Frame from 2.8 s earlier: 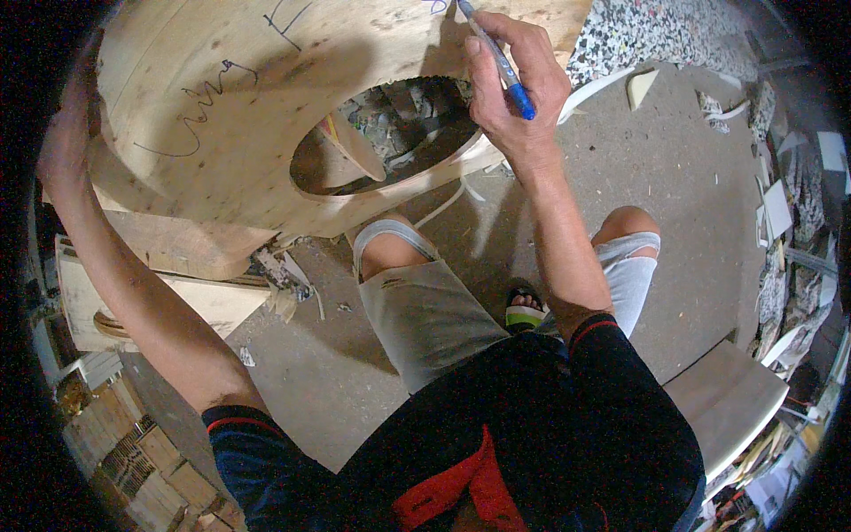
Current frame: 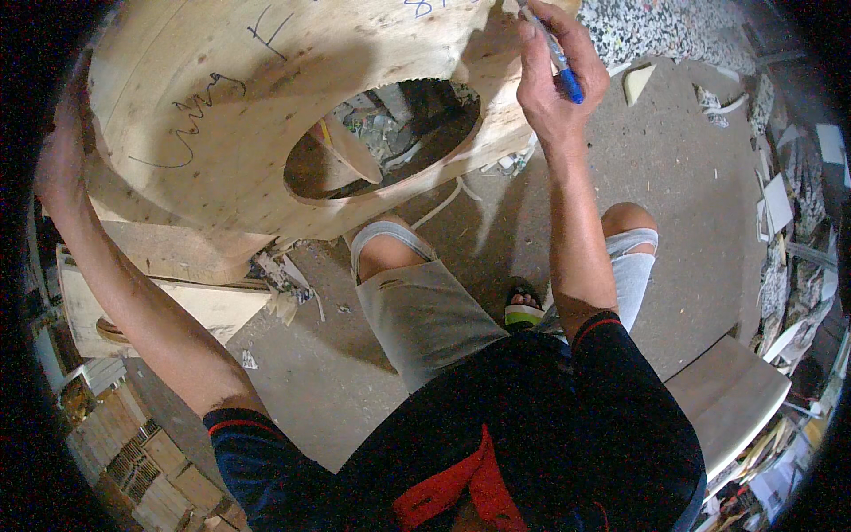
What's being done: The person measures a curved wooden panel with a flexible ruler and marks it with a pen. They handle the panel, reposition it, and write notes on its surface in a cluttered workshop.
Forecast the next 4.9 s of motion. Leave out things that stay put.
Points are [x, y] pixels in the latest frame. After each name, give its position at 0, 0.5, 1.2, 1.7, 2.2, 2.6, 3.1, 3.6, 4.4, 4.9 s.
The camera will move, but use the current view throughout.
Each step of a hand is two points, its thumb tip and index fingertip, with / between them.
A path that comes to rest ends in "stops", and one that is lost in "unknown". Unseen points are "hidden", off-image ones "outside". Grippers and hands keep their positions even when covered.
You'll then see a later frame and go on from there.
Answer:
curved wooden panel with oval hole and writing: hidden hidden [315, 69] [316, 51] stops
blue and silver marker pen: [553, 53] [540, 58] [545, 105] [547, 138] [592, 146] [592, 153] [600, 193] [511, 257] [504, 177] [528, 164]
blue pen cap: hidden hidden hidden hidden [383, 146] [444, 141] [505, 189] [486, 254] [481, 151] [508, 141]
right hand: [532, 22]/[537, 3] [526, 32]/[529, 12] [524, 99]/[530, 84] [519, 136]/[517, 123] [607, 150]/[583, 132] [629, 151]/[596, 141] [596, 198]/[584, 182] [525, 264]/[534, 258] [488, 200]/[492, 205] [524, 178]/[532, 180]

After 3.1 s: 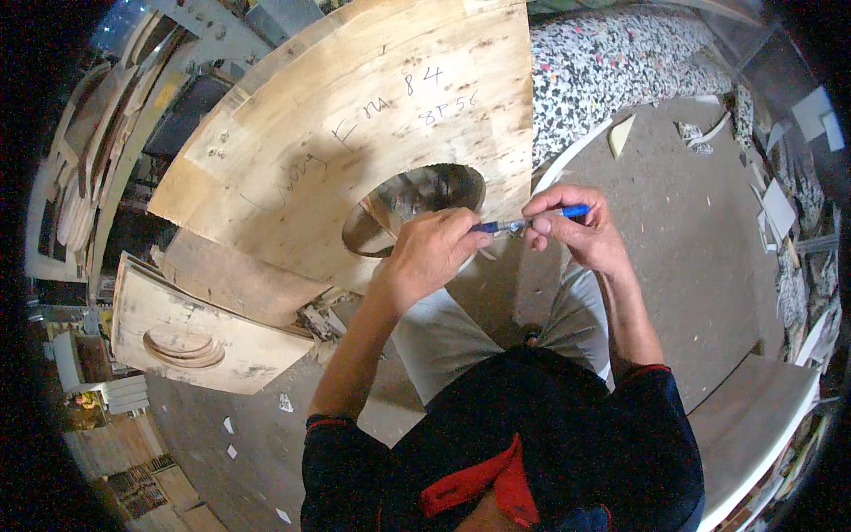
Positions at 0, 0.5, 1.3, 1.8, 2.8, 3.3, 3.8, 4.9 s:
curved wooden panel with oval hole and writing: [359, 144] [359, 144] [359, 144] [359, 144] [359, 143] [361, 144] [364, 139] [380, 148]
blue and silver marker pen: [539, 218] [494, 271] [498, 229] [517, 219] [585, 201] [578, 207] [573, 214] [567, 289]
blue pen cap: [485, 227] [478, 272] [480, 212] [500, 203] [595, 186] [585, 195] [581, 198] [582, 271]
left hand: [484, 239]/[467, 231] [479, 265]/[458, 270] [452, 257]/[468, 224] [486, 262]/[469, 226] [266, 91]/[227, 85] [264, 92]/[228, 91] [261, 94]/[221, 89] [252, 132]/[225, 126]
right hand: [536, 221]/[528, 213] [502, 273]/[508, 269] [487, 246]/[492, 252] [514, 229]/[522, 231] [575, 213]/[585, 189] [578, 221]/[574, 200] [571, 233]/[568, 208] [566, 312]/[569, 294]

